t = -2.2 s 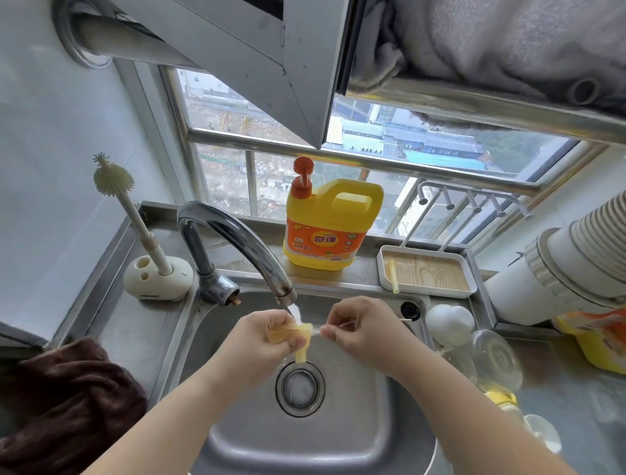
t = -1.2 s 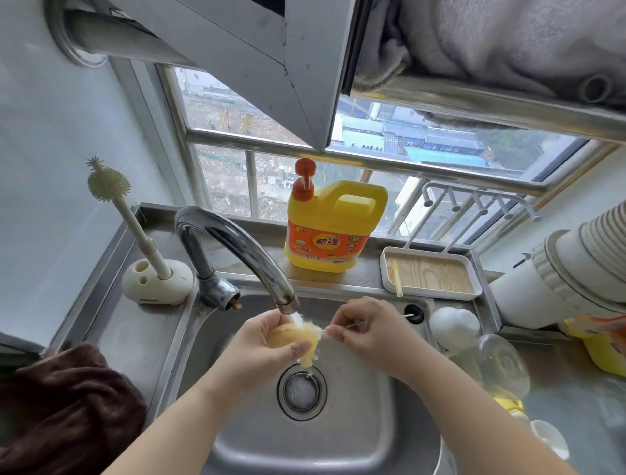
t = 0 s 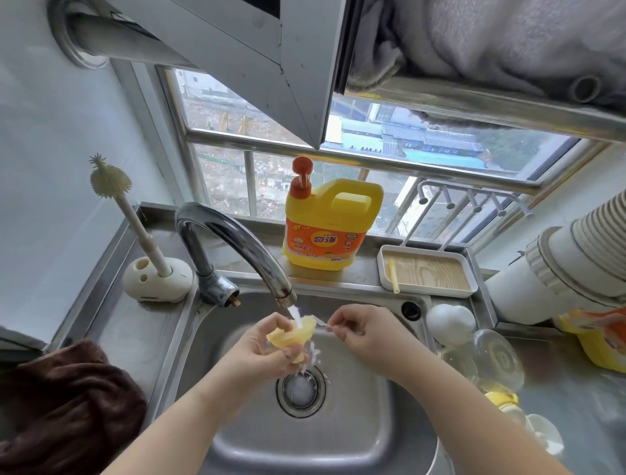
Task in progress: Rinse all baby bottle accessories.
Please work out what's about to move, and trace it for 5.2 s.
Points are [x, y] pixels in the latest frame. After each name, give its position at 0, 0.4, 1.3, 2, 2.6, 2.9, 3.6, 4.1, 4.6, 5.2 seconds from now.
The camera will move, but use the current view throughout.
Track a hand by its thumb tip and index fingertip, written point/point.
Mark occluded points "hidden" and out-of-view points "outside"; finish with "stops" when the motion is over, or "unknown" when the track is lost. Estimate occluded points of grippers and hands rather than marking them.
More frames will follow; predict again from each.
yellow silicone bottle nipple: [292, 335] [290, 343] [300, 341] [301, 337] [310, 341] [299, 329] [313, 368] [385, 356] [416, 276] [413, 275]
thin white straw brush: [337, 330] [346, 344] [316, 332] hidden hidden hidden [344, 364] [422, 355] [529, 296] [539, 302]
left hand: [306, 352]/[293, 343] [312, 367]/[298, 323] [318, 365]/[314, 317] [313, 360]/[320, 315] [315, 360]/[330, 328] [313, 356]/[331, 322] [320, 347]/[326, 352] [374, 363]/[376, 354] [413, 276]/[406, 272] [415, 272]/[408, 265]
right hand: [334, 325]/[331, 334] [315, 338]/[313, 341] [311, 333]/[305, 339] [310, 329]/[306, 337] [317, 323]/[314, 332] [314, 329]/[313, 338] [322, 375]/[321, 362] [409, 347]/[400, 365] [498, 291]/[487, 287] [509, 298]/[497, 298]

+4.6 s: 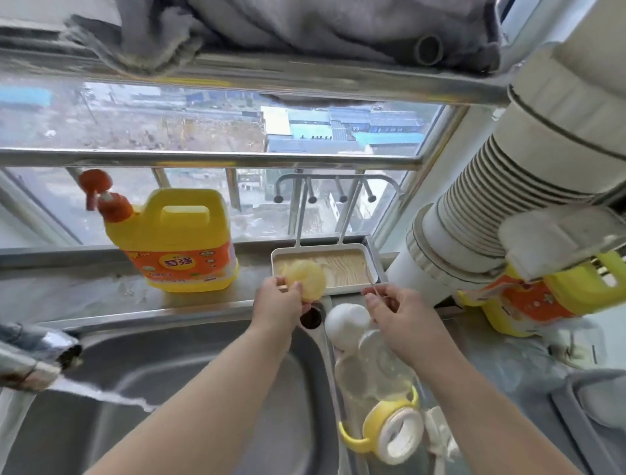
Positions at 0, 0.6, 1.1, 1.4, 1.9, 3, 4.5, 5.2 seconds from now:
thin white straw brush: [379, 298] [405, 296] [454, 354] outside outside stops
white bottle collar with yellow handles: [391, 429] [391, 429] [391, 429] [401, 429] [411, 452] [101, 427] [93, 426] [105, 422]
long white bottle brush: [440, 455] [440, 455] [440, 455] [440, 455] outside [157, 433] [181, 413] [178, 402]
left hand: [295, 282]/[290, 278] [304, 275]/[298, 267] [341, 351]/[346, 353] [367, 422]/[364, 421] [404, 451]/[398, 443] [123, 427]/[138, 410] [114, 413]/[121, 413] [86, 424]/[116, 412]
right hand: [367, 289]/[358, 286] [389, 291]/[378, 292] [433, 344]/[424, 349] [431, 437]/[428, 457] outside [152, 421]/[156, 443] [168, 402]/[194, 412] [146, 431]/[162, 417]

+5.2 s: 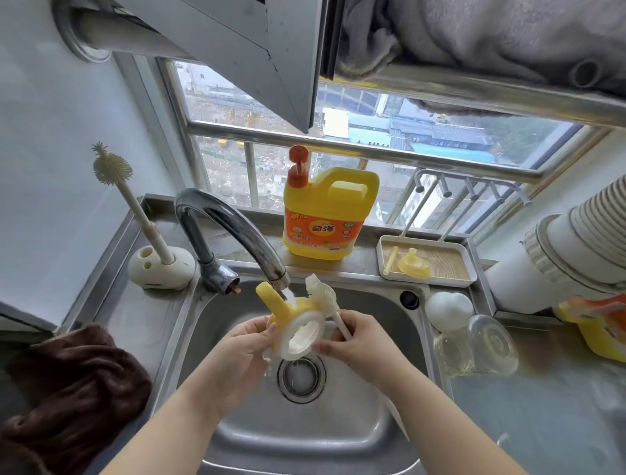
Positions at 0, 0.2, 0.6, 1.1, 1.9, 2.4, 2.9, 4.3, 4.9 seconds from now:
white bottle collar with yellow handles: [297, 328] [296, 329] [305, 342] [298, 317] [295, 333] [291, 343] [288, 335] [296, 337] [284, 332]
long white bottle brush: [342, 328] [337, 321] [335, 321] [343, 315] [341, 324] [338, 321] [334, 330] [331, 324] [336, 326]
left hand: [283, 327]/[296, 325] [282, 333]/[294, 328] [298, 335]/[295, 319] [300, 321]/[291, 320] [296, 317]/[299, 321] [291, 325]/[297, 333] [284, 315]/[290, 322] [297, 336]/[291, 336] [287, 309]/[276, 332]
right hand: [310, 346]/[324, 338] [307, 336]/[316, 330] [325, 338]/[322, 336] [328, 304]/[341, 323] [332, 311]/[345, 335] [322, 304]/[327, 331] [320, 322]/[332, 346] [312, 335]/[315, 330] [329, 316]/[331, 334]

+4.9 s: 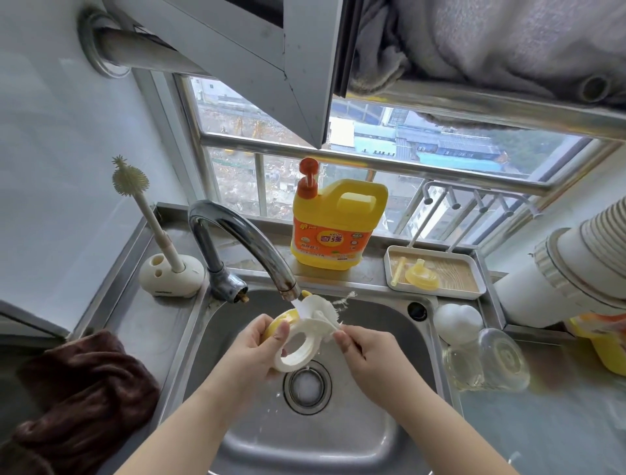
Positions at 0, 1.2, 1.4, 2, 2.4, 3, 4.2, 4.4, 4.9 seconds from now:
white bottle collar with yellow handles: [292, 342] [294, 339] [300, 343] [287, 357] [279, 336] [283, 337] [287, 331] [279, 326] [288, 332]
long white bottle brush: [344, 337] [343, 367] [358, 343] [339, 337] [334, 356] [345, 335] [345, 340] [325, 356] [346, 326]
left hand: [296, 319]/[285, 341] [283, 318]/[298, 323] [290, 320]/[302, 327] [291, 370]/[284, 370] [296, 332]/[289, 321] [302, 352]/[301, 306] [306, 334]/[305, 306] [299, 331]/[296, 297] [307, 337]/[299, 305]
right hand: [337, 327]/[339, 345] [324, 356]/[321, 353] [347, 335]/[346, 343] [323, 344]/[331, 356] [313, 356]/[312, 373] [320, 327]/[326, 338] [320, 332]/[325, 337] [308, 346]/[307, 371] [322, 329]/[327, 330]

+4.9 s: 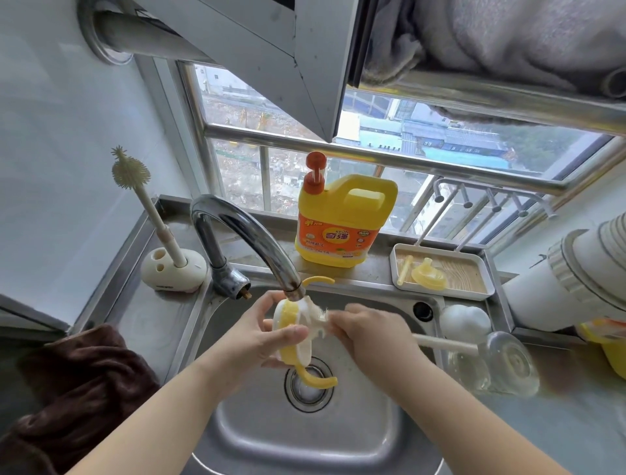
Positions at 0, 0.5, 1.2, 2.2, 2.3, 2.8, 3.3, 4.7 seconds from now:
long white bottle brush: [352, 327] [333, 353] [345, 348] [339, 358] [338, 362] [354, 337] [352, 330] [331, 355]
left hand: [312, 339]/[303, 305] [306, 381]/[299, 304] [300, 307]/[303, 301] [310, 361]/[304, 300] [306, 359]/[304, 302] [311, 316]/[317, 311] [305, 305]/[313, 304] [301, 337]/[298, 301]
right hand: [327, 330]/[332, 331] [317, 344]/[312, 367] [316, 340]/[320, 352] [322, 347]/[316, 370] [320, 349]/[318, 376] [335, 364]/[336, 351] [337, 364]/[339, 350] [310, 343]/[307, 374]

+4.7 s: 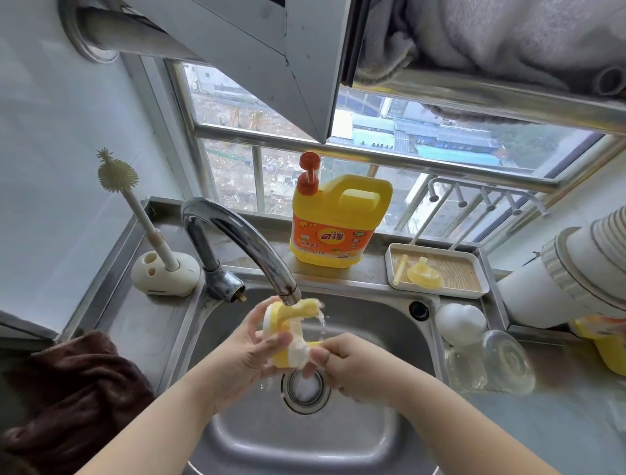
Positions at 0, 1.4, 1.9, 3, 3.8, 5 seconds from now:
white bottle collar with yellow handles: [284, 333] [295, 339] [289, 341] [302, 346] [292, 348] [296, 363]
long white bottle brush: [328, 358] [355, 347] [341, 365] [360, 336] [341, 373] [341, 362]
left hand: [298, 342]/[294, 304] [313, 332]/[312, 311] [304, 384]/[302, 307] [309, 319]/[321, 320] [316, 343]/[305, 325] [312, 349]/[302, 331]
right hand: [307, 347]/[304, 378] [329, 339]/[339, 346] [321, 355]/[323, 376] [339, 358]/[344, 351] [321, 362]/[323, 382] [311, 358]/[317, 367]

